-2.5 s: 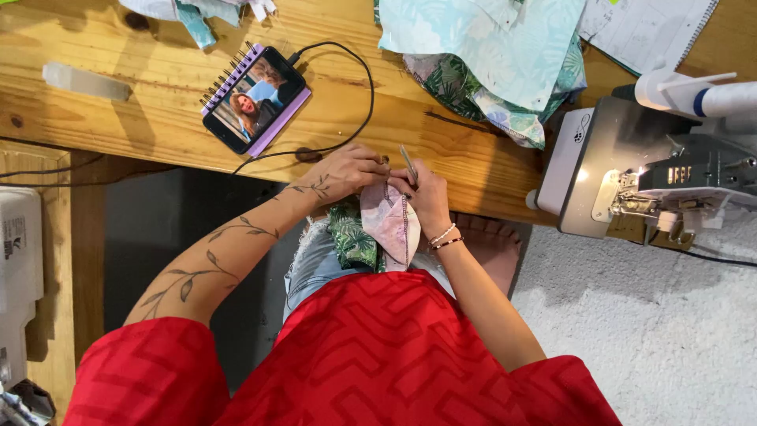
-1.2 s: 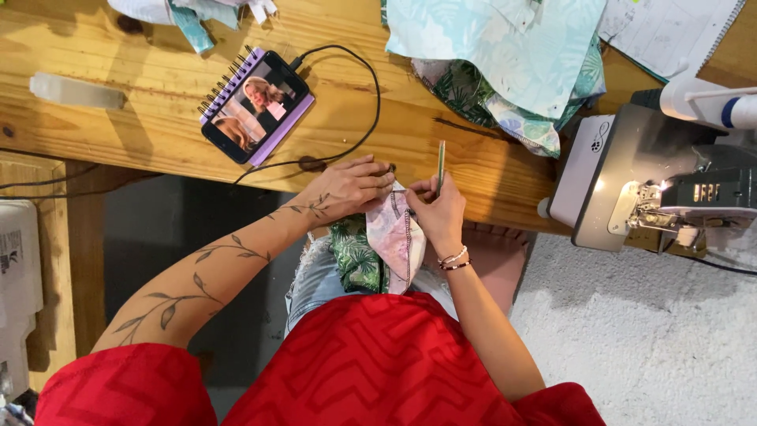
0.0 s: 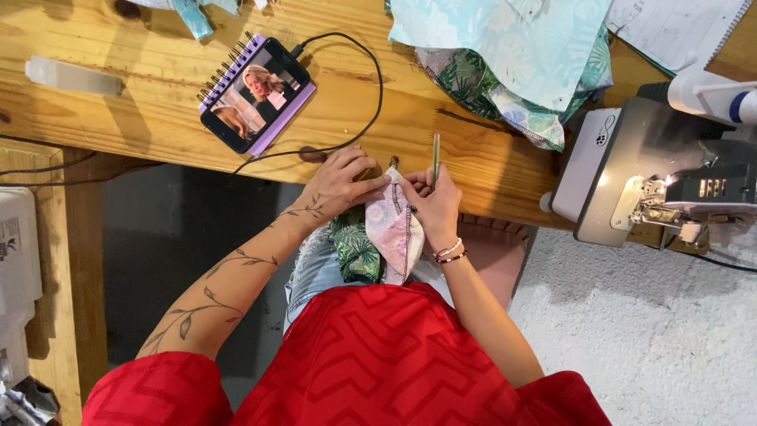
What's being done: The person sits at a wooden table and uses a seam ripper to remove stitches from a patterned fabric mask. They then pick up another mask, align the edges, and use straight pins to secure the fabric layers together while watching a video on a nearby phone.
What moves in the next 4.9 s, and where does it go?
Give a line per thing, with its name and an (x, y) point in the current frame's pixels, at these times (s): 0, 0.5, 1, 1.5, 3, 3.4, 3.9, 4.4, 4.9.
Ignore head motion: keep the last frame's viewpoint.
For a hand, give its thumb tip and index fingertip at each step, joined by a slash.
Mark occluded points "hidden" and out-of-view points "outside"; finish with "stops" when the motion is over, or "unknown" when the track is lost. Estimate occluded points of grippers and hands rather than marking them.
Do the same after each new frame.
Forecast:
slim metallic seam ripper: (435, 159) (437, 159) (436, 156) (441, 157) (424, 209) (425, 211) (413, 213) (406, 219) (399, 224)
left hand: (384, 191)/(385, 180) (385, 191)/(385, 179) (389, 177)/(385, 177) stops
right hand: (402, 180)/(424, 184) (402, 181)/(425, 184) (404, 182)/(425, 181) (406, 183)/(427, 180) (407, 198)/(407, 198) (419, 195)/(418, 197) (399, 200)/(399, 199) (406, 213)/(384, 202) (390, 210)/(379, 206)

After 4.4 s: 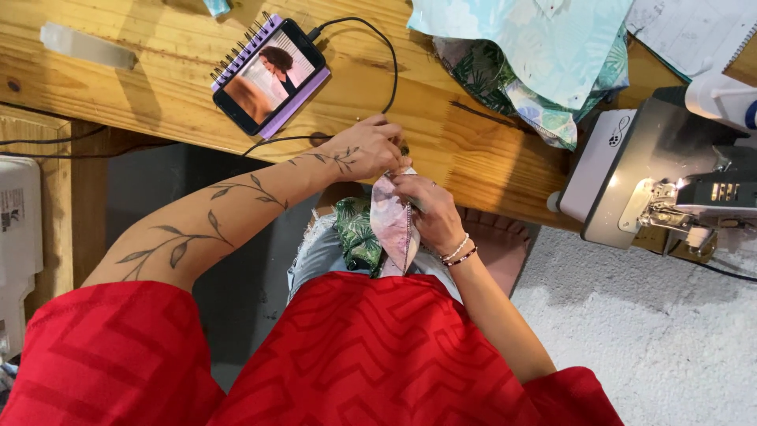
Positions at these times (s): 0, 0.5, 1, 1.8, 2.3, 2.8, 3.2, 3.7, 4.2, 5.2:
pink and green leaf-print fabric mask: (381, 228) (378, 230) (385, 226) (390, 220) (377, 228) (355, 233) (365, 243) (415, 234) (433, 230) (403, 231)
slim metallic seam ripper: (418, 201) (408, 206) (420, 169) (416, 168) (470, 146) (461, 161) stops
small white paper triangle: (407, 172) (407, 174) (402, 170) (395, 166) (451, 127) stops
left hand: (396, 166)/(388, 172) (395, 166)/(386, 170) (393, 162)/(395, 164) (383, 196)/(374, 174) (372, 206)/(367, 190) (340, 212)/(336, 199) (343, 220)/(343, 207) (402, 332)/(434, 364) (447, 315)/(464, 325) (388, 216)/(384, 210)
right hand: (414, 203)/(393, 190) (398, 200)/(386, 195) (406, 183)/(422, 168) (406, 175)/(412, 170) (469, 163)/(474, 141) (447, 171)/(445, 158) (404, 195)/(398, 178) (540, 194)/(488, 168) (468, 187)/(475, 154) (432, 241)/(439, 205)

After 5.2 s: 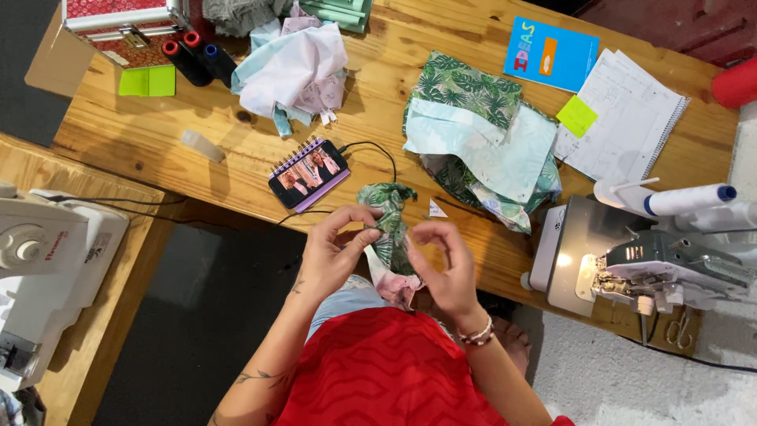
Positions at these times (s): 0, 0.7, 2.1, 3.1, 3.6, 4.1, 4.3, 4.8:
pink and green leaf-print fabric mask: (389, 240) (409, 237) (377, 266) (366, 284) (371, 293) (388, 294) (386, 294) (386, 267)
left hand: (380, 229)/(378, 225) (392, 254)/(399, 257) (372, 250)/(375, 249) (369, 285)/(372, 291) (369, 263)/(371, 272) (389, 280)/(377, 281) (383, 279)/(376, 280) (380, 249)/(373, 251)
right hand: (409, 250)/(414, 227) (425, 259)/(429, 260) (407, 260)/(410, 261) (382, 297)/(406, 300) (396, 264)/(394, 275) (404, 270)/(403, 281) (401, 270)/(403, 284) (403, 248)/(408, 247)

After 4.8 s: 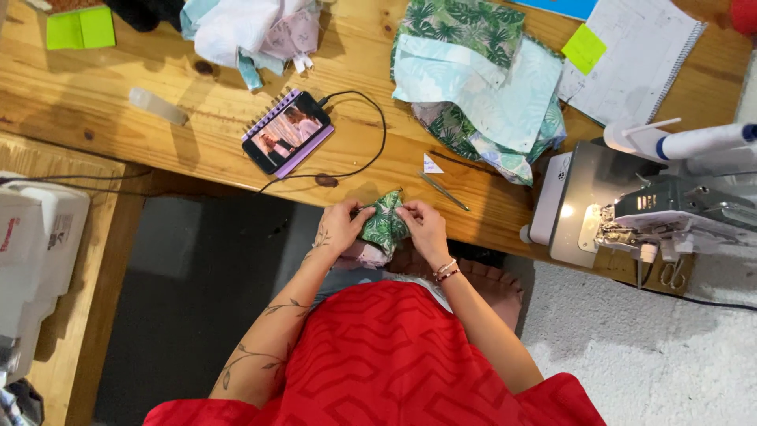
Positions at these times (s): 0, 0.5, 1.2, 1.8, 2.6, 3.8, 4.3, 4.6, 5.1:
small white paper triangle: (431, 166) (431, 166) (431, 162) (432, 150) (386, 188) (382, 188) (383, 183) stops
left hand: (372, 210)/(365, 212) (366, 204)/(360, 193) (386, 201)/(388, 194) (384, 201)/(387, 182) (376, 203)/(379, 177) (378, 202)/(377, 179) (377, 202)/(373, 183) (379, 200)/(375, 182) (380, 185)/(382, 181)
right hand: (396, 207)/(401, 206) (392, 201)/(400, 198) (439, 172)/(445, 167) (426, 152)/(427, 145) (380, 191)/(390, 185) (378, 191)/(392, 190) (379, 185)/(385, 184) stops

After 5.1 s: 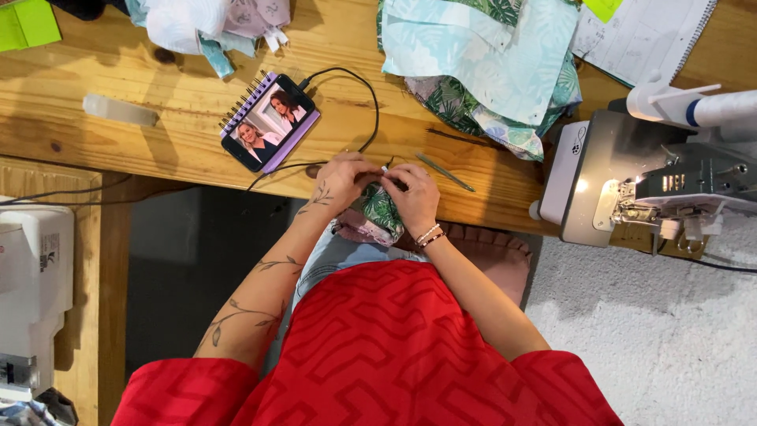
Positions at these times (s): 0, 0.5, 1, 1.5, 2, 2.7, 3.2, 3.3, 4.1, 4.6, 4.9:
right hand: (382, 178)/(385, 176) (397, 185)/(395, 178) (397, 186)/(392, 179) (395, 188)/(388, 177) (400, 187)/(384, 182) (401, 190)/(384, 184) (402, 191)/(384, 182) (402, 191)/(384, 183) (409, 186)/(409, 179) (401, 188)/(399, 182) (401, 187)/(402, 183)

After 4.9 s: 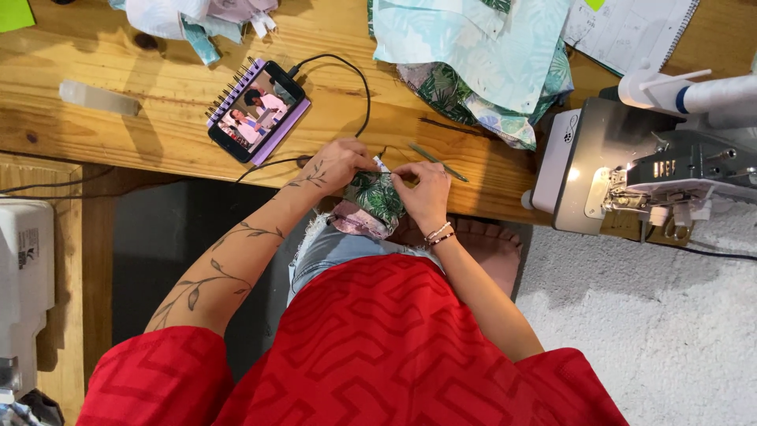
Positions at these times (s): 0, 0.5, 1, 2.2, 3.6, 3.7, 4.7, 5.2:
slim metallic seam ripper: (438, 163) (438, 163) (431, 155) (388, 192) (405, 186) (405, 187) (427, 165) (412, 165)
small white paper triangle: (381, 164) hidden hidden hidden hidden hidden hidden (371, 146)
left hand: (362, 160)/(373, 170) (363, 160)/(368, 171) (368, 162)/(375, 172) (368, 162)/(375, 172) (367, 162)/(383, 171) (366, 162)/(383, 171) (371, 166)/(380, 168) (364, 192)/(355, 174)
right hand: (394, 177)/(395, 173) (393, 179)/(396, 174) (438, 164)/(436, 151) (376, 188)/(372, 182) (395, 184)/(392, 181) (397, 186)/(394, 182) (401, 176)/(416, 175) (388, 187)/(405, 179)

